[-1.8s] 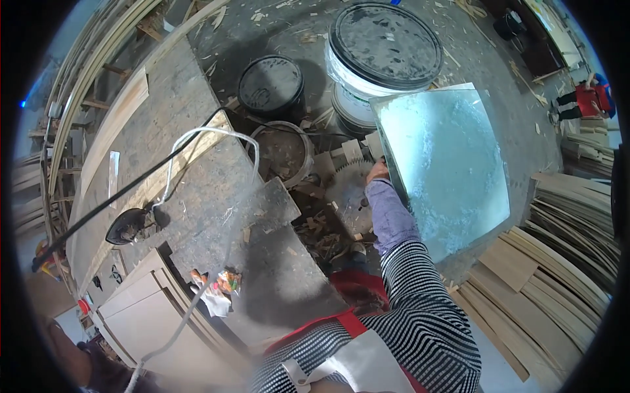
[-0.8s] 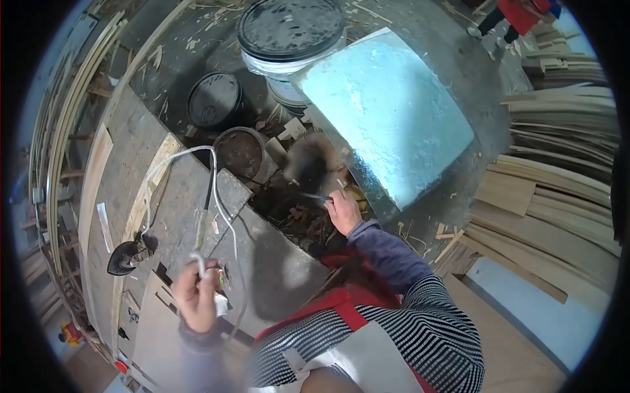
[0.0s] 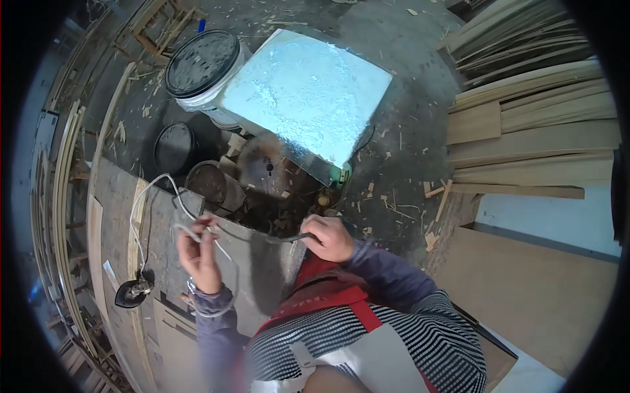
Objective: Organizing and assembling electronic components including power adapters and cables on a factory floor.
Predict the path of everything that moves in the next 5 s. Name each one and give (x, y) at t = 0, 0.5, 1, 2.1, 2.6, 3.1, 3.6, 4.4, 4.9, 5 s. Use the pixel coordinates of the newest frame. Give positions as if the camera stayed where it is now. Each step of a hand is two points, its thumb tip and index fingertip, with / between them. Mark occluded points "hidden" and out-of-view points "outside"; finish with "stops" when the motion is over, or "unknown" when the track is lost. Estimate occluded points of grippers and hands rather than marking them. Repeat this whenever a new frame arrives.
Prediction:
long black power cable: (281, 239) (346, 247) (345, 252) (322, 281) outside outside (331, 361) (347, 339) (356, 289) (356, 276)
white iron power cord: (192, 216) (209, 233) (240, 243) (250, 264) stops
left hand: (211, 233)/(207, 225) (99, 326)/(97, 309) (293, 332)/(286, 322) (75, 324)/(66, 292) unknown
right hand: (306, 239)/(310, 234) (401, 243)/(404, 238) (434, 278)/(423, 280) (388, 263)/(389, 258) (435, 207)/(435, 203) (439, 282)/(441, 283) (408, 360)/(407, 362) (425, 258)/(419, 266) (424, 171)/(426, 177) (422, 152)/(426, 157)

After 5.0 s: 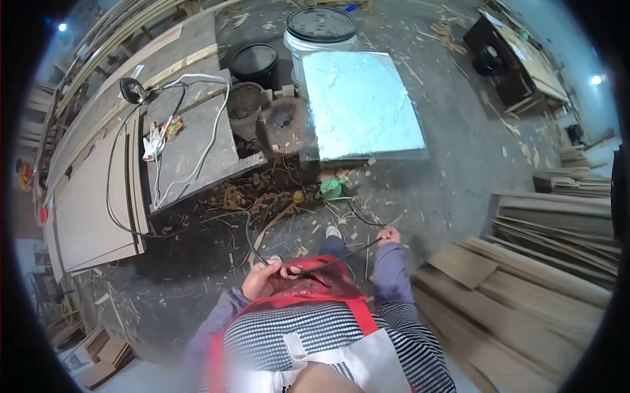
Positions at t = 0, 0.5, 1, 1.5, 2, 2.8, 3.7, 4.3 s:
long black power cable: (248, 231) (258, 257) (229, 332) (214, 356) (216, 310) (194, 302) (120, 312) (100, 282)
left hand: (281, 263)/(288, 274) (268, 267)/(280, 270) (223, 328)/(221, 312) (204, 340)/(201, 333) (190, 319)/(192, 316) (214, 328)/(205, 315) (168, 272)/(153, 268) (135, 306)/(137, 303)
right hand: (394, 222)/(393, 228) (331, 226)/(322, 222) (280, 344)/(271, 347) outside (543, 38)/(535, 40) (185, 291)/(191, 296) (121, 365)/(126, 361) (74, 291)/(74, 282)

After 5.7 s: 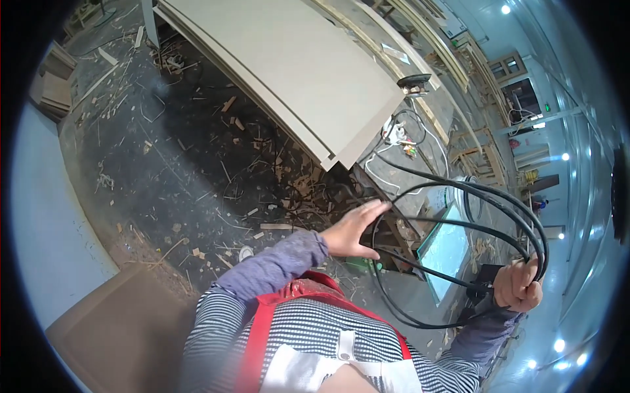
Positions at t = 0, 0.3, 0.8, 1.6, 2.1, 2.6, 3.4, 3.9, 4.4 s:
long black power cable: (458, 224) (473, 226) (528, 191) outside outside outside outside outside outside
left hand: (374, 248)/(381, 204) (300, 244)/(294, 240) (127, 257)/(134, 259) unknown
right hand: (534, 290)/(528, 276) (583, 255)/(582, 250) (599, 163)/(595, 151) outside outside unknown

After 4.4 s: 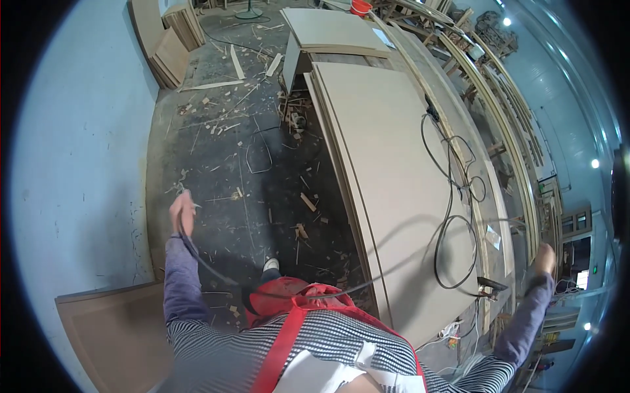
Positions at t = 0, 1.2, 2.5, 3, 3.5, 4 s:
long black power cable: (438, 231) (467, 226) (429, 79) (428, 97) (435, 112) (442, 162)
left hand: (186, 198)/(190, 202) (279, 138)/(273, 143) outside (361, 39)/(361, 41) (337, 71)/(341, 66) (297, 78)/(297, 82)
right hand: (539, 244)/(543, 240) (447, 249)/(435, 245) (485, 74)/(489, 73) (347, 114)/(348, 112) (338, 155)/(338, 162) (335, 162)/(332, 170)

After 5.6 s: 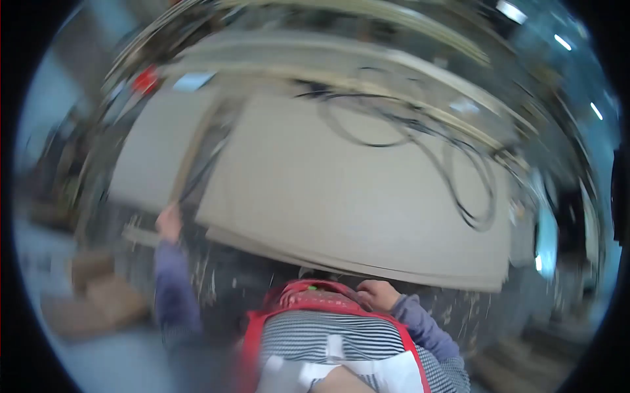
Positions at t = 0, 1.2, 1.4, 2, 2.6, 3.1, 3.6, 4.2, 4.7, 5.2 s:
long black power cable: (413, 126) (215, 164) (227, 164) (165, 199) (154, 199) (159, 174) (195, 168) (192, 169) (184, 234) (187, 241)
left hand: (168, 208)/(168, 208) (192, 251)/(192, 245) (189, 270)/(191, 267) (164, 246)/(168, 236) (170, 246)/(171, 243) (168, 234)/(170, 233) (170, 236)/(172, 234) (172, 245)/(175, 244) (179, 241)/(182, 242) (191, 235)/(196, 230)
right hand: (357, 295)/(356, 290) (214, 243)/(222, 245) (212, 249)/(219, 252) (151, 224)/(152, 228) (131, 194)/(130, 198) (153, 175)/(152, 177) (126, 240)/(129, 239) (186, 236)/(190, 235) (184, 232)/(186, 235) (186, 239)/(189, 242)

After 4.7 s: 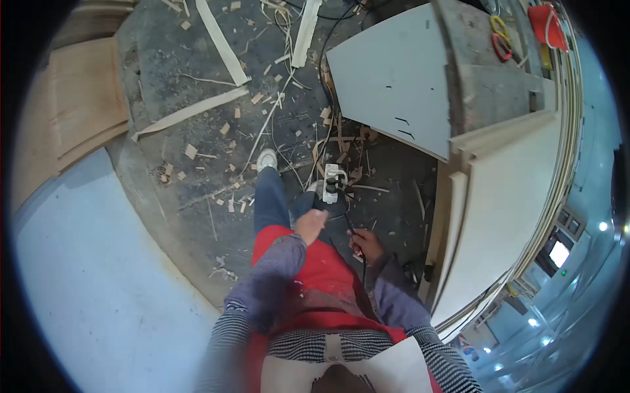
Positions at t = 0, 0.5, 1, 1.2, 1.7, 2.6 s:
long black power cable: (362, 260) (336, 236) (349, 243) stops
left hand: (324, 218)/(324, 220) (318, 178)/(330, 182) (323, 179)/(329, 181) (324, 178)/(329, 179) (331, 178)/(336, 183) (335, 190)/(334, 191)
right hand: (352, 236)/(346, 234) (347, 248)/(342, 247) (327, 176)/(339, 180) (329, 179)/(342, 184) (334, 182)/(346, 190) (357, 181)/(355, 186)

